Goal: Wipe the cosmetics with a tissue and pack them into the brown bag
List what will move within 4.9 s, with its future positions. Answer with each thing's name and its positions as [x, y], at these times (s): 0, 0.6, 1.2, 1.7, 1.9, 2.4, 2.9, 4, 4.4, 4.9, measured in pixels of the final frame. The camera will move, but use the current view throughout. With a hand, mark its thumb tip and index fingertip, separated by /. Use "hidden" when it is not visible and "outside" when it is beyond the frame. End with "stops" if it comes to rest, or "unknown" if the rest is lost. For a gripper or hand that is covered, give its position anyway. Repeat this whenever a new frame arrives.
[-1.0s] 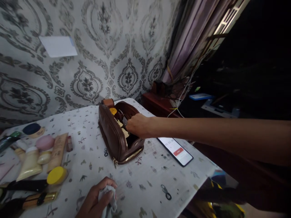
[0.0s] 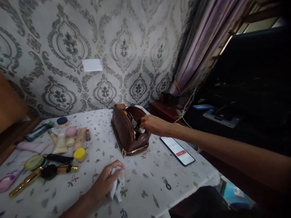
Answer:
white tissue: [117, 183] [116, 183] [116, 183] [116, 182] [108, 176] [29, 165] hidden [52, 156] [80, 174] [72, 170]
black tube with silver cap: [59, 159] [59, 159] [59, 159] [59, 159] [59, 159] [59, 159] [59, 159] [73, 168] [76, 154] [74, 158]
left hand: [123, 167]/[124, 170] [123, 168]/[124, 172] [124, 168]/[124, 172] [124, 166]/[124, 169] [116, 162]/[116, 165] [32, 154]/[40, 148] [44, 161]/[50, 157] [50, 144]/[51, 142] [80, 156]/[84, 155] [79, 154]/[77, 153]
right hand: [143, 127]/[143, 130] [142, 128]/[139, 128] [144, 127]/[140, 127] [144, 129]/[140, 129] [132, 125]/[130, 127] [79, 171]/[88, 177] [72, 167]/[75, 172] [75, 173]/[75, 169] [80, 171]/[80, 164] [76, 180]/[79, 164]

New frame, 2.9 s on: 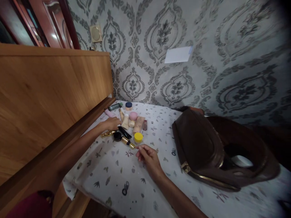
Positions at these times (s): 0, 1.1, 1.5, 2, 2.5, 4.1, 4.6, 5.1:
white tissue: hidden [127, 128] [143, 155] [140, 149] [140, 154] [153, 156] [135, 144] [132, 148]
black tube with silver cap: [125, 133] [139, 147] [144, 138] [143, 141] [143, 140] [154, 164] [152, 155] [145, 156]
left hand: [117, 128]/[120, 127] [129, 120]/[128, 118] [149, 142]/[147, 142] [150, 141]/[145, 137] [153, 145]/[146, 139] [159, 143]/[155, 137] [151, 132]/[143, 130] [141, 137]/[136, 139]
right hand: [138, 146]/[136, 150] [143, 153]/[138, 149] [145, 154]/[143, 147] [140, 158]/[142, 146] [141, 160]/[142, 149] [142, 161]/[143, 152] [144, 160]/[147, 151] [143, 159]/[141, 154]

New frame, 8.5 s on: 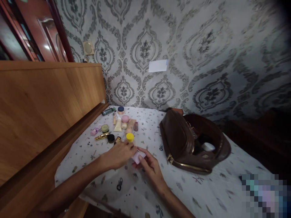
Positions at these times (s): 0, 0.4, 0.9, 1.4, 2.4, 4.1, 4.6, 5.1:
white tissue: hidden hidden hidden hidden [131, 158] hidden [136, 154] [134, 145]
pink tube with silver cap: [138, 157] [129, 155] [129, 159] [123, 158] [127, 152] [133, 150] [142, 144] [138, 147]
left hand: [128, 153]/[133, 153] [148, 159]/[149, 152] [126, 144]/[125, 142] [126, 145]/[125, 146] [128, 138]/[131, 140] unknown
right hand: [139, 156]/[136, 149] [140, 159]/[139, 159] [136, 163]/[134, 160] [130, 164]/[129, 159] [134, 158]/[134, 147] [133, 158]/[133, 161] [141, 150]/[138, 147] [136, 159]/[136, 148]

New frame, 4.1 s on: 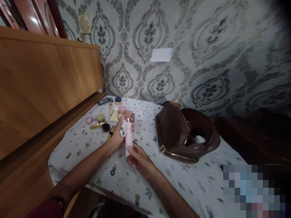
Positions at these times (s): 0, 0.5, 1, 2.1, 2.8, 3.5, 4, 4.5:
white tissue: hidden [132, 143] [130, 134] [143, 159] [176, 128] hidden hidden hidden
pink tube with silver cap: [129, 138] [138, 132] [132, 134] [161, 137] [232, 123] [185, 125] [177, 122] [178, 121]
right hand: [128, 146]/[127, 149] [137, 139]/[134, 137] [130, 147]/[131, 137] [172, 138]/[166, 134] [244, 130]/[247, 124] [194, 127]/[194, 123] [187, 119]/[182, 116] [186, 116]/[182, 116]

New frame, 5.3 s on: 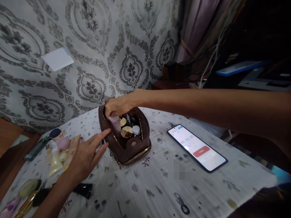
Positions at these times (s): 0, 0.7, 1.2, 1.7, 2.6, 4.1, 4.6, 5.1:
white tissue: hidden hidden hidden [79, 178] [86, 197] hidden hidden [13, 178]
black tube with silver cap: [83, 190] [83, 190] [83, 190] [83, 190] hidden [37, 212] [45, 199] outside
green bottle: [37, 148] [37, 148] [37, 148] [37, 148] [37, 148] [37, 148] [38, 147] [24, 153]
left hand: [105, 143]/[109, 131] [105, 143]/[110, 129] [106, 143]/[111, 128] [87, 160]/[91, 155] [91, 183]/[94, 173] unknown
right hand: [113, 117]/[112, 123] [116, 120]/[117, 121] [117, 121]/[116, 119] [116, 125]/[116, 127] [139, 163]/[129, 157] [67, 198]/[79, 194] [79, 193]/[85, 194] [70, 192]/[77, 183]

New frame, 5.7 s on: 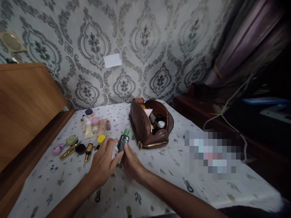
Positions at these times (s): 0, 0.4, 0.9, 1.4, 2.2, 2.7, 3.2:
white tissue: [94, 129] [115, 129] [116, 141] [122, 146] [127, 143] [133, 153] [117, 131]
green bottle: [123, 145] [123, 148] [124, 151] [124, 148] [127, 143] [128, 141] [125, 151]
left hand: [120, 151]/[121, 143] [123, 127]/[125, 128] [123, 130]/[124, 127] [125, 142]/[118, 130] [128, 147]/[122, 133] [131, 157]/[132, 141] [118, 133]/[118, 123]

